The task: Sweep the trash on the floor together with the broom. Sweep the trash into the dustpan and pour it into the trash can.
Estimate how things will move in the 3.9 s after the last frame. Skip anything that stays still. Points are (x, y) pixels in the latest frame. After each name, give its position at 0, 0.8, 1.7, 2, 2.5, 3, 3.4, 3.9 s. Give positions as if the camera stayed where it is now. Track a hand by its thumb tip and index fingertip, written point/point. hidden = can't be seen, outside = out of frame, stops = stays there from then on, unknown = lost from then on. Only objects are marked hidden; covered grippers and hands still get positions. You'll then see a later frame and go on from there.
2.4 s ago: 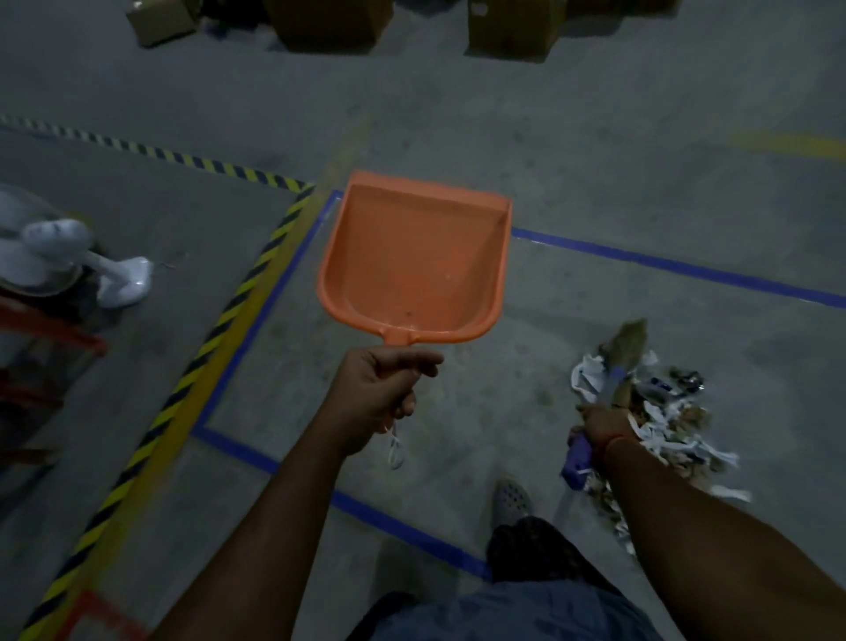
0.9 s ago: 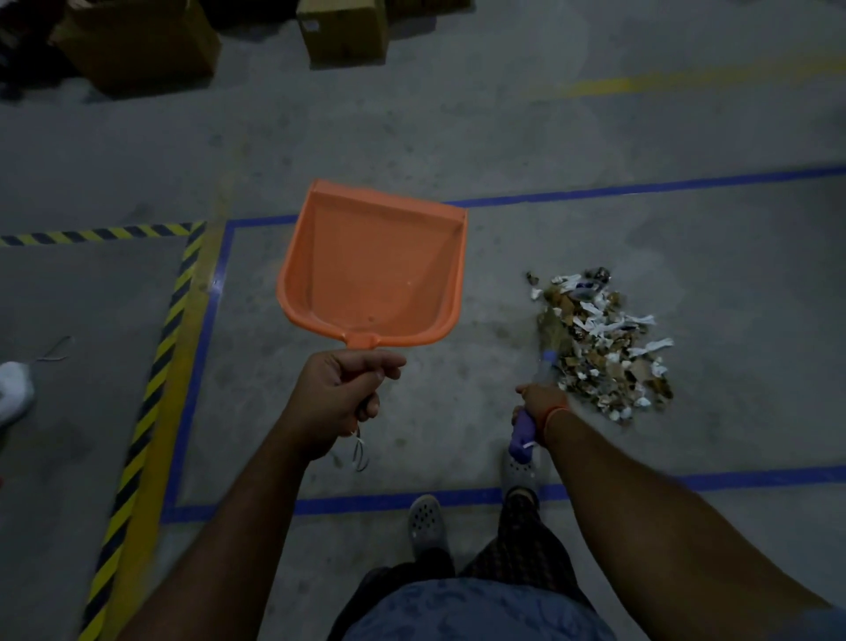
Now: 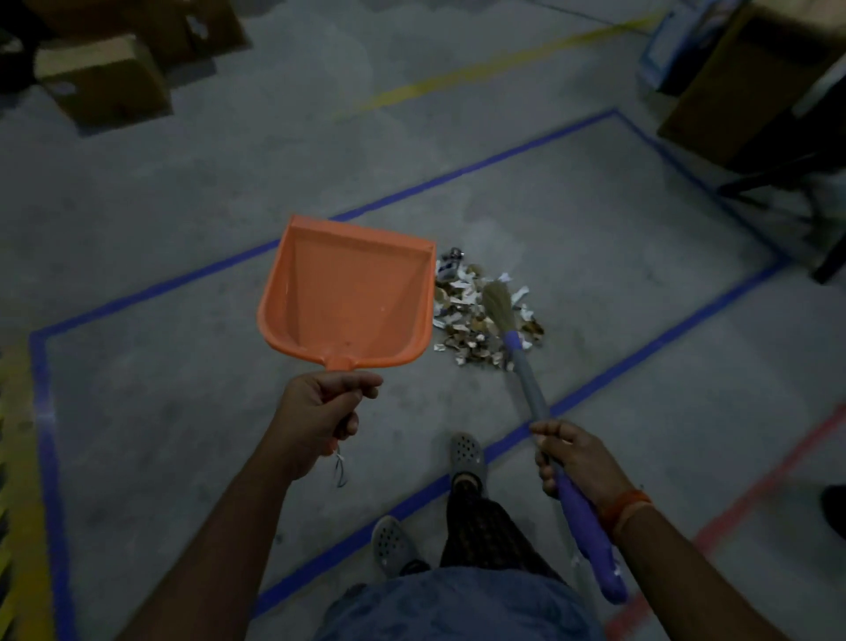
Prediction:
orange plastic dustpan: (349, 297) (494, 294) (490, 370) (486, 372) (475, 378) stops
grass broom with metal and purple handle: (520, 361) (577, 395) (559, 411) (562, 408) (560, 415) (551, 424) stops
left hand: (355, 392)/(376, 381) (474, 348)/(490, 345) (471, 402)/(482, 404) (466, 404)/(478, 406) (459, 412)/(470, 413) stops
right hand: (539, 441)/(530, 434) (566, 467)/(558, 455) (542, 453)/(545, 443) (548, 446)/(547, 435) (547, 441)/(553, 441) (536, 441)/(543, 443) (535, 447)/(545, 424) (544, 440)/(548, 430)

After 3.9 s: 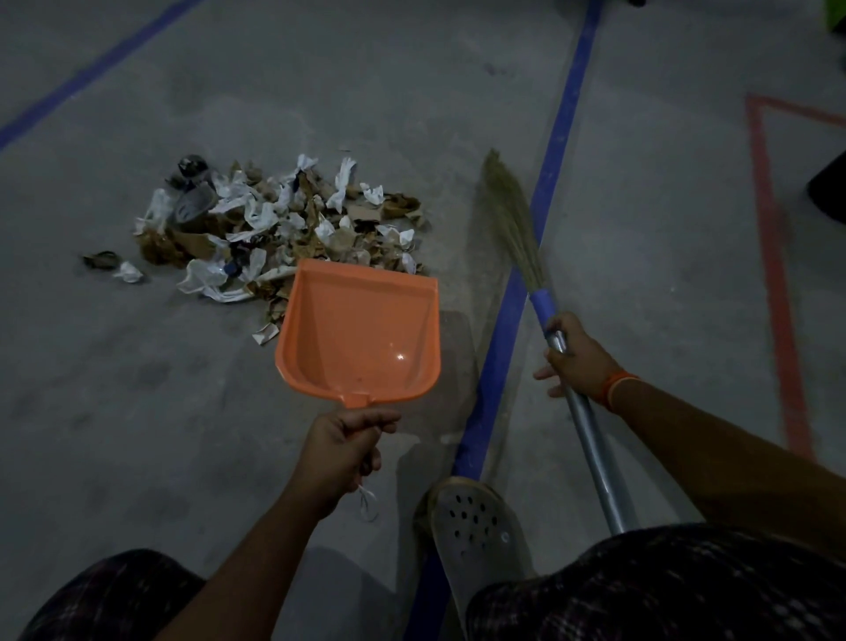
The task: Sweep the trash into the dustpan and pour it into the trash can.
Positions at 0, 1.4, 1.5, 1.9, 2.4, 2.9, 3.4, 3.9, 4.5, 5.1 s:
orange plastic dustpan: (360, 334) (333, 355) (325, 360) (304, 371) (296, 384) (268, 423) (266, 428) (283, 382) (292, 366) (289, 365)
grass broom with metal and purple handle: (550, 324) (555, 351) (551, 358) (539, 374) (560, 372) (554, 346) (535, 334) (523, 315) (514, 341) (514, 363)
pile of paper and cardboard scraps: (278, 230) (278, 230) (278, 230) (284, 253) (280, 254) (277, 258) (283, 253) (287, 242) (281, 249) (272, 262)
left hand: (371, 429)/(393, 416) (339, 454)/(363, 444) (330, 460)/(355, 450) (306, 468)/(329, 455) (296, 486)/(321, 472) (249, 532)/(279, 512) (243, 529)/(273, 508) (249, 472)/(279, 458) (269, 450)/(296, 437) (273, 442)/(298, 434)
right hand: (548, 353)/(543, 332) (540, 344)/(538, 317) (537, 350)/(530, 322) (526, 373)/(511, 341) (555, 382)/(532, 343) (551, 356)/(522, 305) (531, 344)/(511, 302) (523, 327)/(494, 292) (513, 352)/(479, 317) (519, 377)/(470, 348)

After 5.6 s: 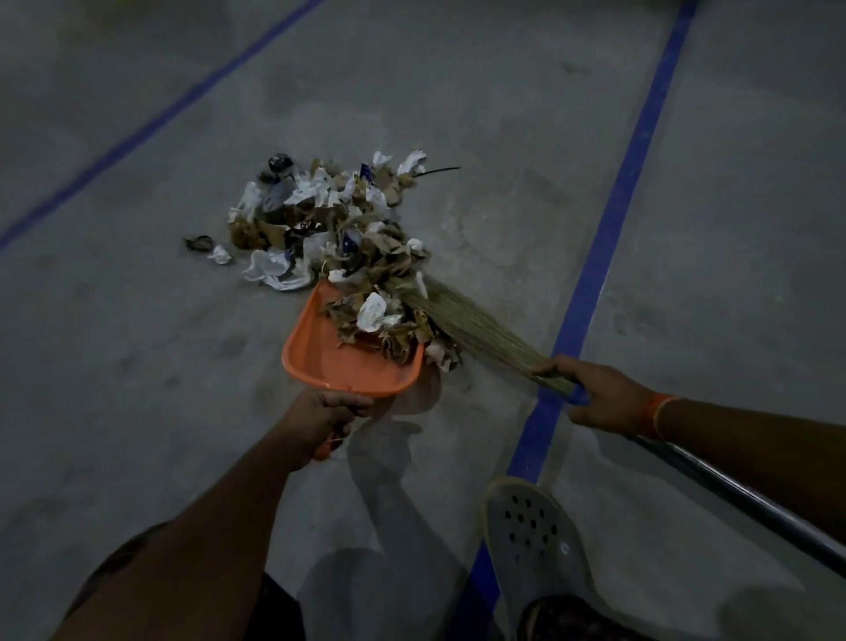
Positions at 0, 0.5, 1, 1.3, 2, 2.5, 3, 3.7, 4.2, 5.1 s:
orange plastic dustpan: (353, 345) (350, 346) (344, 346) (328, 344) (325, 351) (315, 368) (340, 469) (353, 474) (354, 466) (403, 398)
grass broom with metal and purple handle: (579, 394) (608, 423) (617, 404) (623, 372) (653, 404) (668, 445) (677, 480) (655, 562) (681, 569) (677, 505)
pile of paper and cardboard scraps: (338, 247) (334, 249) (331, 245) (323, 231) (325, 224) stops
left hand: (348, 421)/(368, 408) (349, 420)/(371, 405) (341, 420)/(362, 405) (330, 417)/(351, 401) (280, 435)/(306, 437) (264, 454)/(286, 461) (279, 572)/(305, 578) (309, 563)/(341, 558) (313, 556)/(342, 547) (359, 486)/(388, 484)
right hand: (573, 413)/(535, 373) (603, 442)/(557, 396) (617, 420)/(567, 378) (630, 403)/(578, 367) (655, 434)/(612, 380) (664, 465)/(619, 410) (676, 500)/(629, 451) (654, 581)/(600, 535) (676, 582)/(620, 530) (653, 504)/(619, 459)

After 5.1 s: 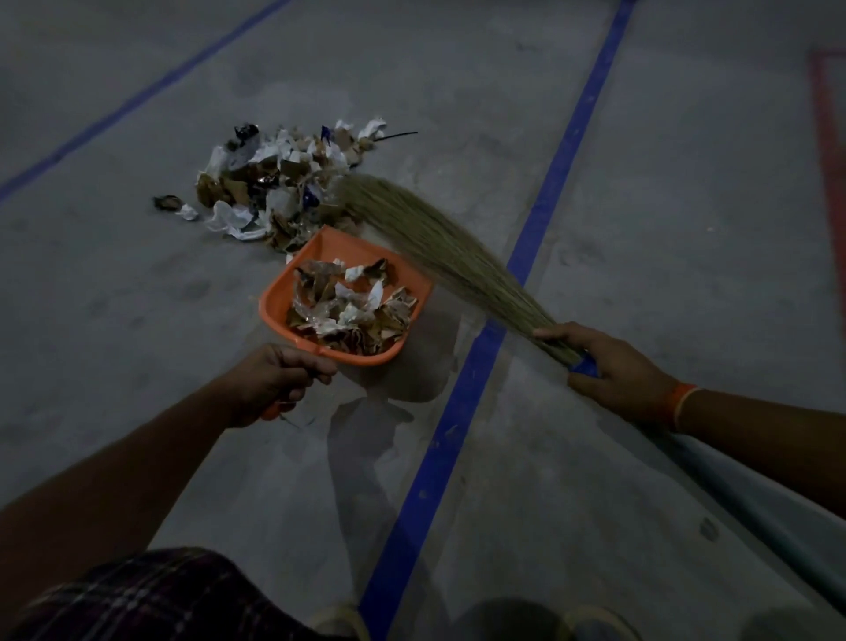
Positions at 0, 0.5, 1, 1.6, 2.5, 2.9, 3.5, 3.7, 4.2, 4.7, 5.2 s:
orange plastic dustpan: (344, 300) (408, 248) outside outside outside outside outside outside outside outside (310, 260)
grass broom with metal and purple handle: (587, 367) (638, 319) outside outside outside outside outside outside outside outside (504, 161)
left hand: (303, 382)/(329, 377) (362, 339)/(391, 340) (827, 45)/outside outside outside outside outside outside outside (487, 40)/(527, 15) (328, 341)/(348, 325)
right hand: (569, 374)/(534, 331) (613, 319)/(608, 299) outside outside outside outside outside outside outside outside (497, 171)/(487, 171)

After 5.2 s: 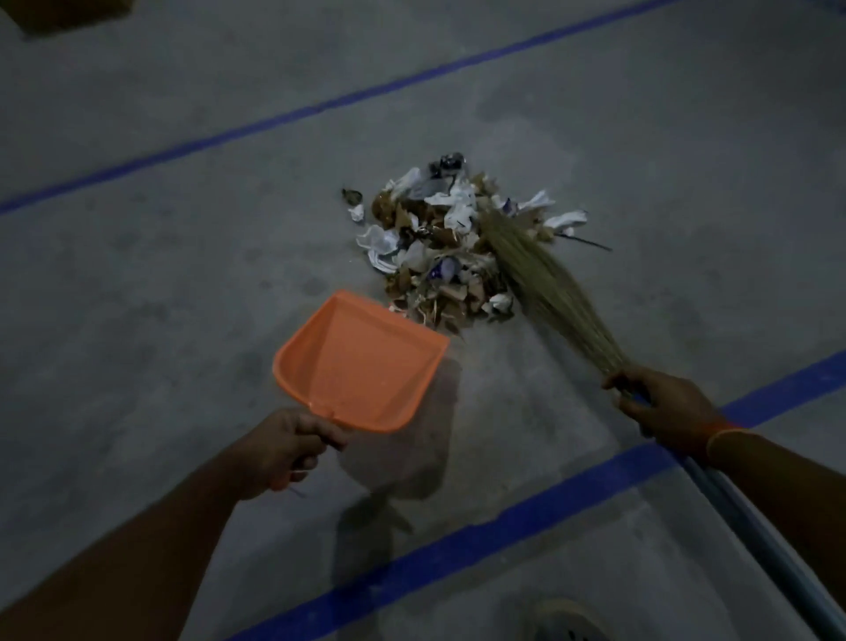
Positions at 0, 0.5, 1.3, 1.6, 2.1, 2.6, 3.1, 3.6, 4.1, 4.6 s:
orange plastic dustpan: (360, 365) (385, 352) (386, 371) (384, 374) (370, 387) (323, 403) (323, 391) (320, 389) (311, 386) (307, 387)
grass broom with metal and purple handle: (636, 395) (619, 406) (625, 489) (625, 496) (630, 458) (581, 376) (527, 357) (579, 430) (586, 458) (573, 444)
pile of paper and cardboard scraps: (449, 244) (444, 240) (436, 257) (430, 257) (426, 256) (423, 246) (421, 241) (435, 241) (450, 227) (450, 227)
left hand: (314, 451)/(337, 451) (333, 414)/(350, 416) (348, 431)/(364, 432) (349, 435)/(366, 433) (323, 451)/(342, 450) (275, 471)/(290, 470) (275, 463)/(292, 462) (277, 462)/(295, 461) (280, 455)/(297, 454) (272, 456)/(288, 456)
right hand: (619, 398)/(607, 388) (605, 412)/(592, 404) (612, 500)/(596, 493) (607, 505)/(590, 497) (615, 469)/(596, 460) (570, 391)/(551, 381) (527, 372)/(511, 369) (573, 446)/(555, 446) (581, 479)/(561, 473) (567, 459)/(548, 460)

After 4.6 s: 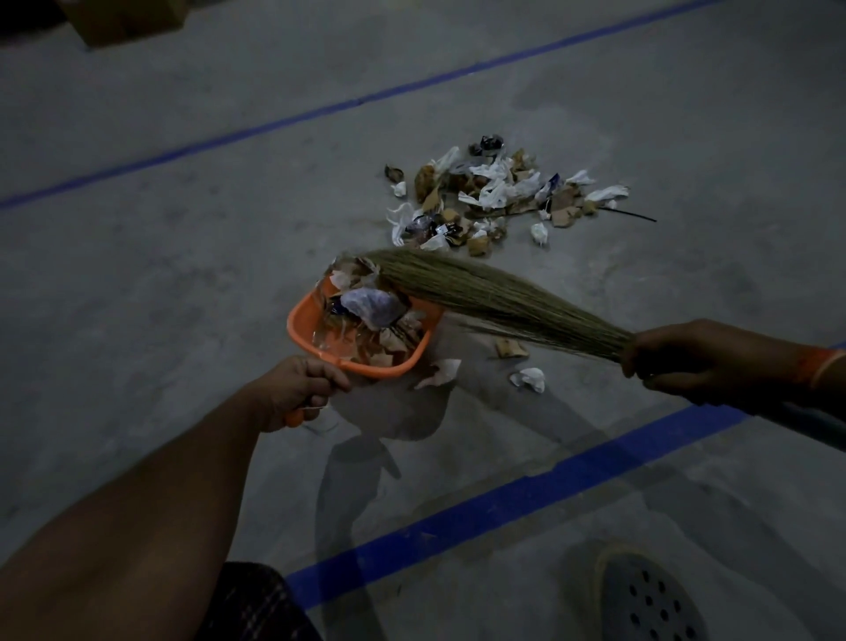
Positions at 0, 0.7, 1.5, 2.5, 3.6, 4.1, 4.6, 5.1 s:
orange plastic dustpan: (364, 325) (459, 201) hidden hidden hidden hidden hidden hidden
grass broom with metal and purple handle: (654, 357) outside hidden hidden hidden hidden hidden hidden
left hand: (326, 394)/(345, 391) (422, 301)/(446, 301) unknown
right hand: (646, 376)/(628, 372) outside unknown

